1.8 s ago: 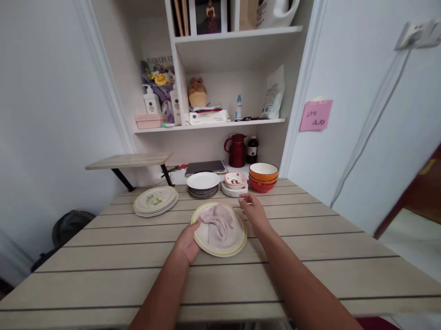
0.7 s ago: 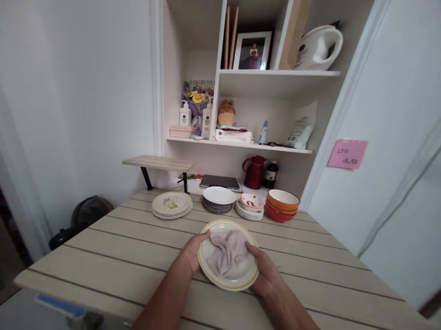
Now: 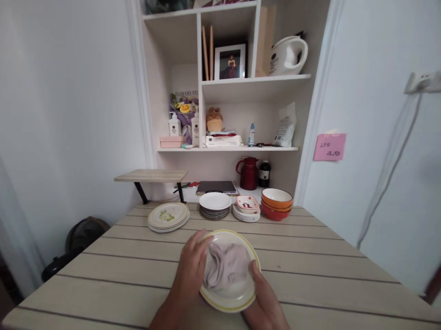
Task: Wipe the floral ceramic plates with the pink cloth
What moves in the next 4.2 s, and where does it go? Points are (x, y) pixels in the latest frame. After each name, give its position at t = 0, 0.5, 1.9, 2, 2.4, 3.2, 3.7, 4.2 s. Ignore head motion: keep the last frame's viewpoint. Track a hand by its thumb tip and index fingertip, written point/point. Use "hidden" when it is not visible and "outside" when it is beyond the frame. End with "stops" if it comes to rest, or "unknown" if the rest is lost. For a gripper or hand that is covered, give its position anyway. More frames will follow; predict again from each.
yellow-rimmed floral plate: (229, 270) (218, 274) (227, 269) stops
pink cloth: (225, 264) (230, 280) (227, 281) (229, 276) (236, 260) (219, 269) (226, 281) (224, 290)
left hand: (205, 252)/(212, 239) (226, 291)/(246, 280) (213, 296)/(231, 270) (219, 293)/(236, 267) (235, 271)/(245, 250) (212, 269)/(211, 259) (217, 281)/(223, 265) (221, 302)/(226, 271)
right hand: (243, 257)/(226, 253) (242, 260)/(225, 262) (251, 261)/(228, 256) (250, 262)/(230, 256) (255, 261)/(235, 251) (251, 262)/(225, 254) (249, 263)/(227, 258) (251, 265)/(230, 260)

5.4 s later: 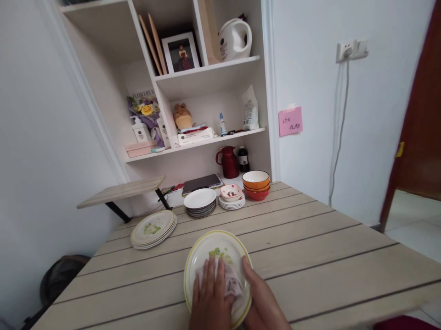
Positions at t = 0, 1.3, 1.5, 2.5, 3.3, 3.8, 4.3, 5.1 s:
yellow-rimmed floral plate: (218, 275) (221, 279) (221, 280) (221, 284) (221, 280) (220, 284) (217, 251) (223, 235)
pink cloth: (222, 280) (214, 290) (227, 281) (212, 279) (215, 257) (219, 264) (198, 243) (199, 237)
left hand: (219, 300)/(221, 263) (207, 303)/(212, 271) (227, 297)/(227, 266) (210, 290)/(208, 262) (215, 259)/(213, 241) (218, 271)/(218, 249) (195, 242)/(198, 227) (199, 227)/(200, 216)
right hand: (240, 255)/(219, 256) (240, 259)/(221, 259) (240, 260)/(222, 260) (241, 261)/(220, 261) (241, 259)/(222, 255) (241, 260)/(221, 258) (225, 229)/(212, 235) (231, 216)/(220, 216)

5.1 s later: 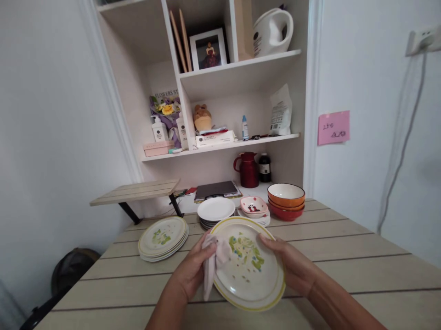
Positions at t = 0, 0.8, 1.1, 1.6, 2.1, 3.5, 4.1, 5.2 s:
yellow-rimmed floral plate: (246, 261) (246, 253) (245, 252) (253, 267) (248, 263) (243, 245) (260, 270) (254, 251)
pink cloth: (214, 258) (225, 259) (225, 260) (229, 275) (221, 271) (228, 269) (235, 280) (233, 267)
left hand: (216, 245)/(217, 230) (221, 239)/(225, 238) (219, 240)/(222, 235) (232, 259)/(234, 247) (225, 255)/(223, 245) (227, 256)/(225, 242) (237, 270)/(239, 259) (223, 248)/(225, 240)
right hand: (257, 238)/(243, 236) (264, 236)/(244, 240) (259, 240)/(241, 241) (261, 251)/(255, 238) (262, 249)/(252, 245) (266, 239)/(275, 211) (271, 258)/(275, 264) (273, 239)/(264, 234)

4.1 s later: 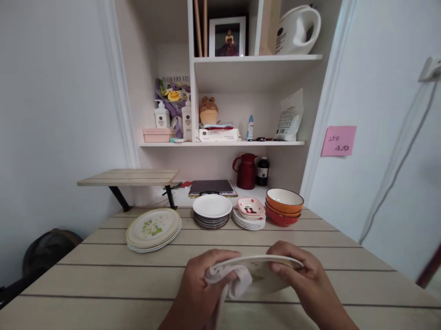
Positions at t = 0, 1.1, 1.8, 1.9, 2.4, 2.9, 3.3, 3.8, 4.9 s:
yellow-rimmed floral plate: (257, 273) (250, 252) (261, 277) (261, 278) (253, 264) (249, 242) (253, 266) (249, 272) (246, 241)
pink cloth: (231, 280) (227, 267) (239, 298) (239, 298) (226, 275) (231, 272) (215, 293) (218, 290) (223, 271)
left hand: (233, 271)/(236, 259) (220, 246)/(221, 238) (241, 294)/(260, 273) (241, 294)/(259, 273) (227, 265)/(224, 258) (223, 253)/(219, 251) (226, 280)/(232, 262) (230, 275)/(235, 269) (218, 255)/(218, 254)
right hand: (269, 261)/(272, 268) (271, 242)/(259, 236) (265, 272)/(258, 269) (265, 271)/(258, 270) (268, 254)/(266, 253) (275, 239)/(260, 228) (274, 250)/(284, 221) (265, 267)/(258, 266) (267, 243)/(266, 227)

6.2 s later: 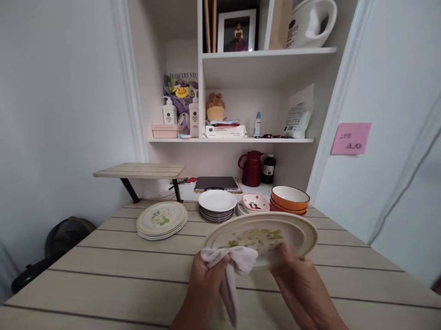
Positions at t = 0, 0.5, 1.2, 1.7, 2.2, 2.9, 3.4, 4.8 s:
yellow-rimmed floral plate: (260, 240) (258, 256) (250, 256) (255, 237) (253, 253) (252, 258) (255, 238) (253, 242)
pink cloth: (226, 273) (223, 272) (223, 268) (232, 265) (223, 270) (221, 268) (231, 266) (228, 264)
right hand: (278, 241)/(273, 226) (275, 248)/(282, 219) (264, 254)/(259, 254) (278, 239)/(268, 225) (276, 248)/(280, 222) (264, 259)/(258, 259) (278, 238)/(268, 223) (278, 242)/(268, 229)

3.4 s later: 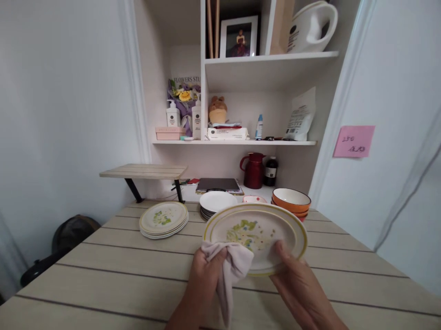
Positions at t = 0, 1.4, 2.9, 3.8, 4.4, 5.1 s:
yellow-rimmed floral plate: (255, 238) (253, 242) (252, 240) (245, 265) (254, 243) (244, 259)
pink cloth: (231, 265) (228, 263) (228, 264) (227, 274) (224, 261) (226, 274)
left hand: (224, 246)/(220, 247) (221, 248)/(218, 247) (221, 249)/(217, 248) (227, 261)/(236, 259) (218, 248)/(210, 246) (227, 262)/(235, 258)
right hand: (277, 239)/(268, 224) (277, 242)/(267, 230) (271, 245)/(264, 231) (261, 269)/(244, 262) (276, 244)/(269, 230) (263, 262)/(248, 251)

